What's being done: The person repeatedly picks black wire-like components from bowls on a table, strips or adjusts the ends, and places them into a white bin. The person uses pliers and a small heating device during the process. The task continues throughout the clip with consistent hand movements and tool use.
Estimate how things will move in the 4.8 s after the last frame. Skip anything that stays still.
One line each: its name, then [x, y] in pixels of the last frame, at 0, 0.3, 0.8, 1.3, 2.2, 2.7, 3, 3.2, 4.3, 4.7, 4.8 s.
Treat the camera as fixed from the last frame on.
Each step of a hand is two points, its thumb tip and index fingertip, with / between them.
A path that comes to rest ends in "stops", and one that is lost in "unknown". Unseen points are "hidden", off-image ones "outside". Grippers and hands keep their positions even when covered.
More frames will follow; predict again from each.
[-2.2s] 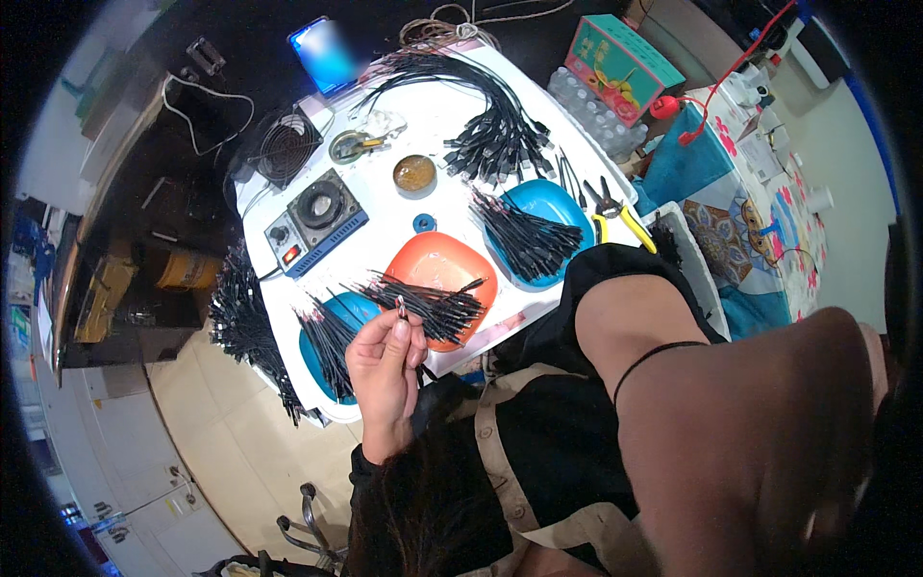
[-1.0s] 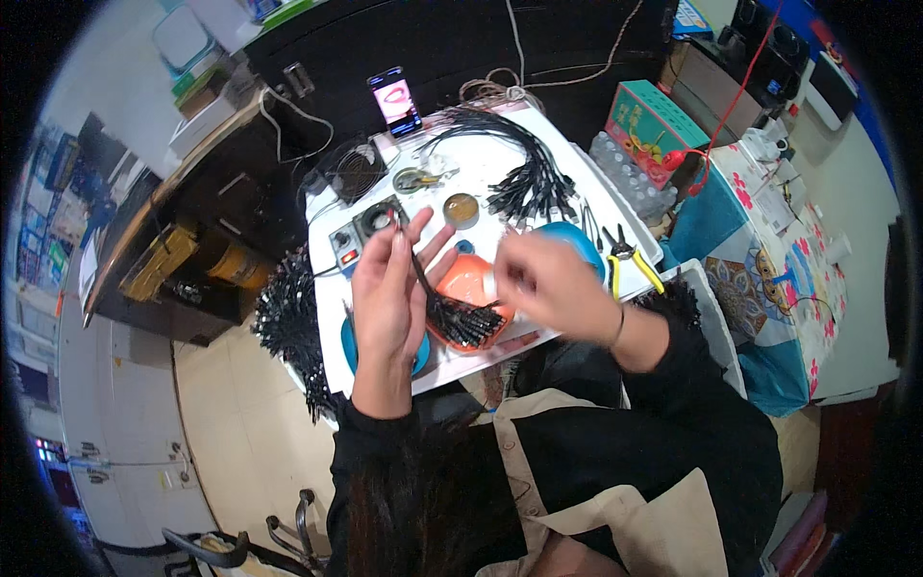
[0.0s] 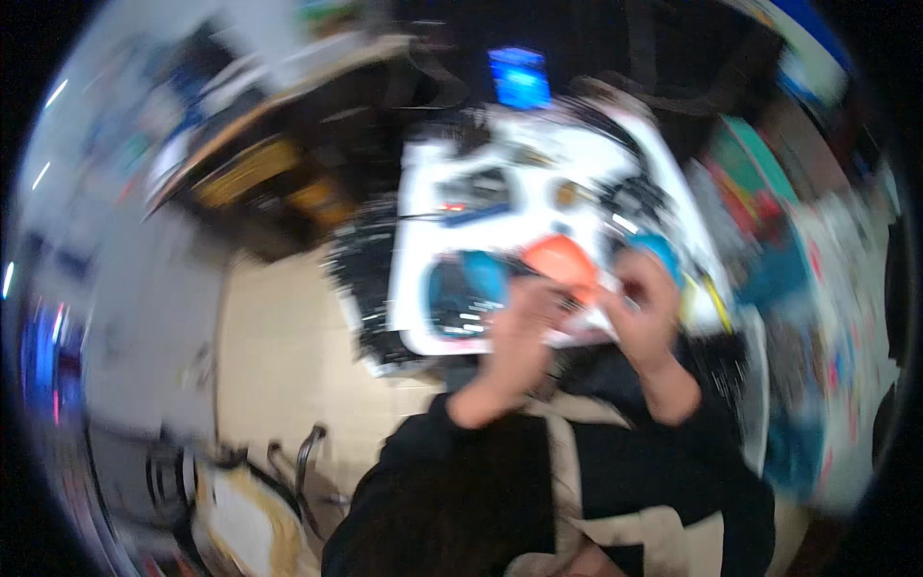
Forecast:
bundle of black cables with stripped ends: [555, 306] [579, 291] [565, 303] [574, 307] [579, 318] [574, 315] [575, 333] [575, 343] [584, 357] stops
left hand: [556, 306]/[561, 291] [559, 291]/[556, 276] [559, 302]/[569, 294] [571, 310]/[575, 300] [577, 317]/[589, 318] [573, 314]/[581, 313] [574, 330]/[583, 334] [572, 344]/[577, 351] [579, 359]/[583, 355] [573, 359]/[579, 348] [574, 356]/[578, 349]
right hand: [598, 292]/[612, 282] [591, 287]/[598, 281] [600, 317]/[592, 298] [590, 313]/[597, 302] [591, 296]/[582, 291] [589, 287]/[592, 301] [602, 295]/[609, 304] [617, 321]/[609, 303] [607, 361]/[607, 347] [611, 351]/[606, 340] [609, 354]/[605, 336]

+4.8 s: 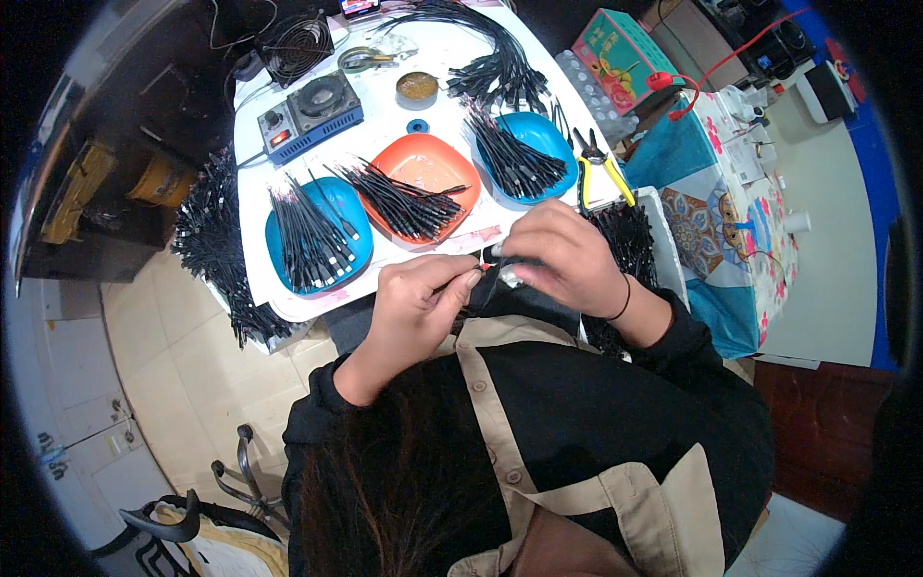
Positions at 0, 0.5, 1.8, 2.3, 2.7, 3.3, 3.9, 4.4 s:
bundle of black cables with stripped ends: [479, 273] [475, 283] [483, 288] [473, 295] [474, 303] [472, 278] [415, 82] [406, 90]
left hand: [472, 278]/[475, 268] [466, 294]/[471, 277] [476, 290]/[478, 275] [469, 296]/[477, 284] [460, 298]/[481, 297] [465, 282]/[467, 271] [414, 87]/[415, 82] [401, 94]/[407, 89]
right hand: [516, 265]/[507, 245] [501, 270]/[490, 272] [500, 274]/[489, 285] [496, 294]/[491, 280] [496, 297]/[494, 284] [495, 271]/[493, 266] [500, 249]/[486, 236] [488, 253]/[477, 241]

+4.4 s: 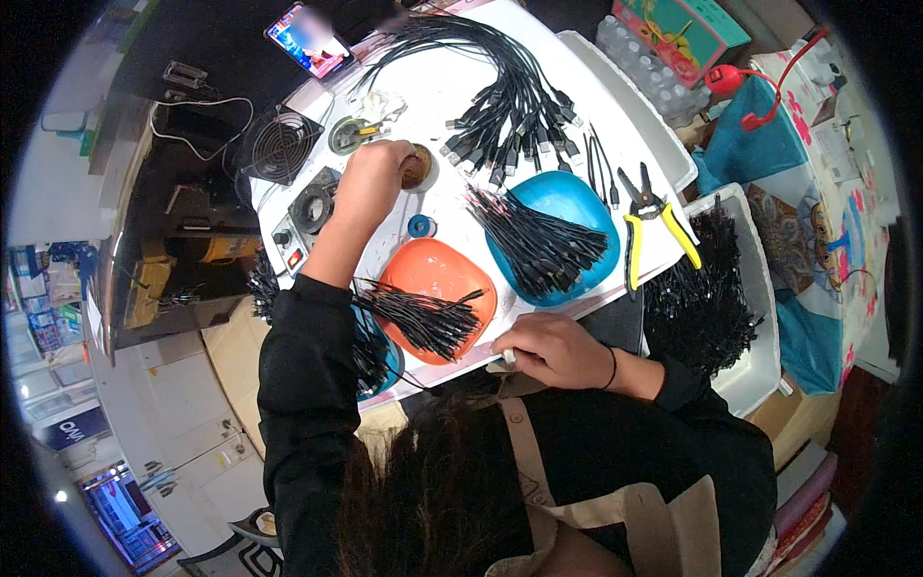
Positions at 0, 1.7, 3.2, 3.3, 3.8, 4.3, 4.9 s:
bundle of black cables with stripped ends: [408, 159] [302, 200] [697, 268] [708, 256] hidden hidden hidden
left hand: [403, 166]/[409, 156] [298, 208]/[299, 209] [489, 380]/[498, 367] [455, 370]/[463, 357] [286, 58]/[310, 40] [195, 69]/[195, 57] [344, 327]/[335, 340]
right hand: [515, 357]/[501, 348] [505, 365]/[491, 357] [707, 252]/[714, 249] [709, 246]/[718, 240] [732, 218]/[737, 201] [723, 209]/[726, 191] [426, 296]/[434, 286]

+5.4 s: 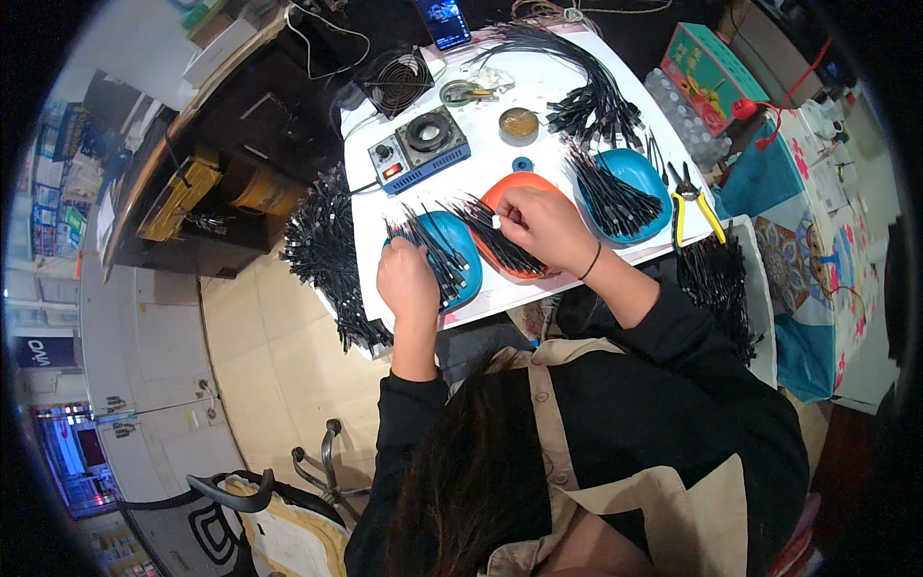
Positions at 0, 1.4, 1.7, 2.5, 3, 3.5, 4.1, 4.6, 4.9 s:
bundle of black cables with stripped ends: [404, 241] [507, 268] [513, 259] [529, 286] [544, 277] [543, 250] [535, 264] [533, 256] [537, 236]
short black cable with connector: hidden hidden hidden hidden hidden hidden [597, 171] [628, 141] [568, 224]
left hand: [421, 249]/[407, 255] [502, 242]/[509, 239] [508, 249]/[510, 245] [522, 280]/[535, 281] [541, 278]/[545, 270] [540, 251]/[548, 247] [537, 254]/[542, 247] [529, 243]/[536, 235] [528, 217]/[535, 203]
right hand: [504, 222]/[510, 220] [537, 258]/[539, 251] [530, 244]/[527, 234] [547, 264]/[530, 254] [553, 257]/[535, 241] [608, 174]/[610, 169] [601, 169]/[606, 166] [619, 141]/[623, 134] [582, 212]/[565, 216]

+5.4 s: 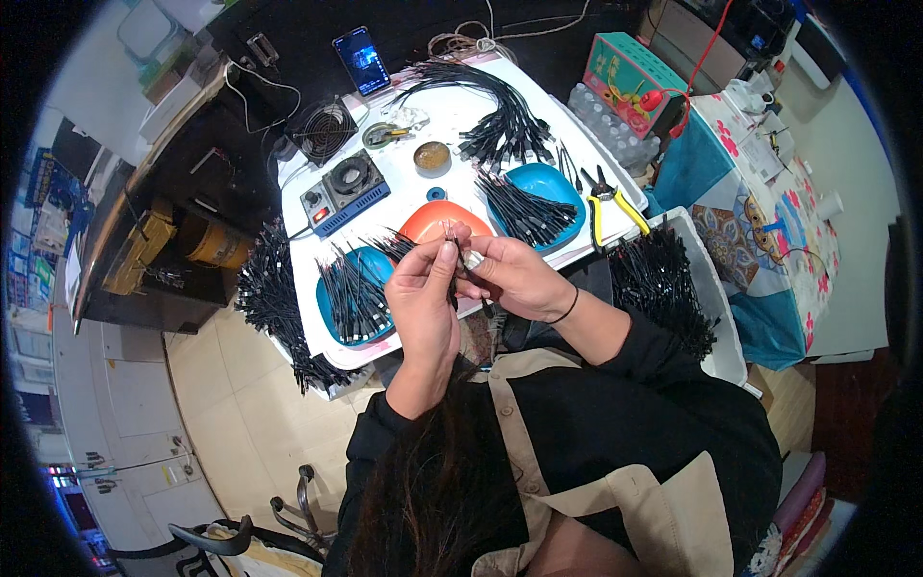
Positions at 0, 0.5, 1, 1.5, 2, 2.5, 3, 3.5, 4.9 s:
bundle of black cables with stripped ends: [453, 263] [456, 255] [464, 269] [463, 268] [425, 261] [412, 261] [407, 205] [427, 276] [442, 273]
left hand: [446, 248]/[455, 236] [452, 249]/[456, 242] [459, 259]/[468, 252] [461, 270]/[469, 266] [423, 257]/[435, 258] [409, 257]/[423, 258] [382, 169]/[399, 169] [416, 280]/[435, 287] [441, 270]/[449, 259]
right hand: [466, 260]/[444, 259] [473, 241]/[468, 229] [477, 242]/[465, 236] [484, 222]/[471, 223] [523, 104]/[534, 102] [519, 90]/[527, 92] [485, 286]/[488, 274] [492, 242]/[477, 242] [478, 256]/[478, 248]

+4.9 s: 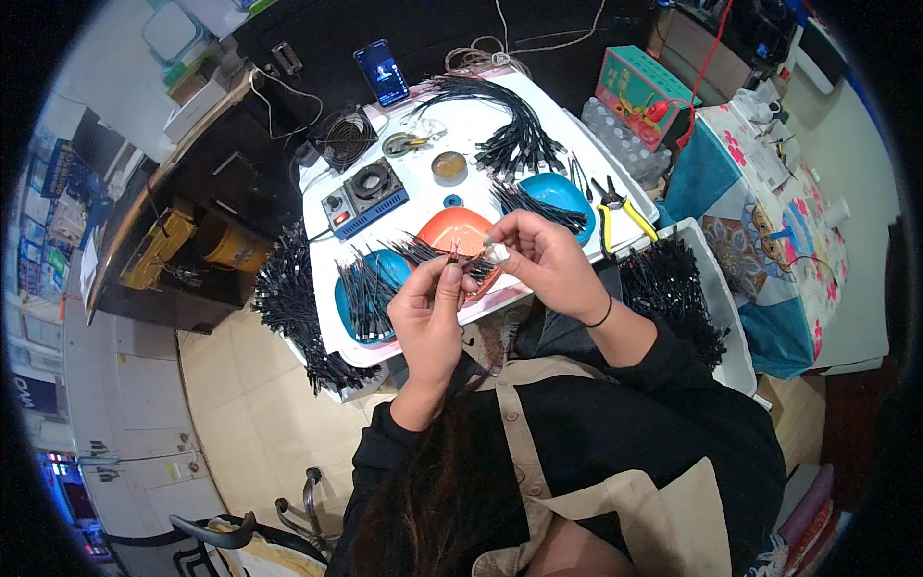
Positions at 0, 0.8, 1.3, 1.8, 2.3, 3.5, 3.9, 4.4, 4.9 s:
bundle of black cables with stripped ends: [457, 271] [469, 271] [483, 285] [493, 296] [492, 290] [485, 303] [499, 312] stops
left hand: [456, 268]/[463, 259] [463, 273]/[476, 266] [478, 282]/[493, 278] [489, 299]/[501, 296] [491, 291]/[498, 286] [485, 302]/[493, 309] [495, 314]/[502, 323] stops
right hand: [491, 256]/[492, 249] [498, 257]/[490, 243] [499, 262]/[482, 256] [496, 270]/[478, 269] [494, 268]/[474, 258] [536, 248]/[533, 254] [525, 310]/[512, 290] [531, 314]/[515, 298] [524, 308]/[514, 290]

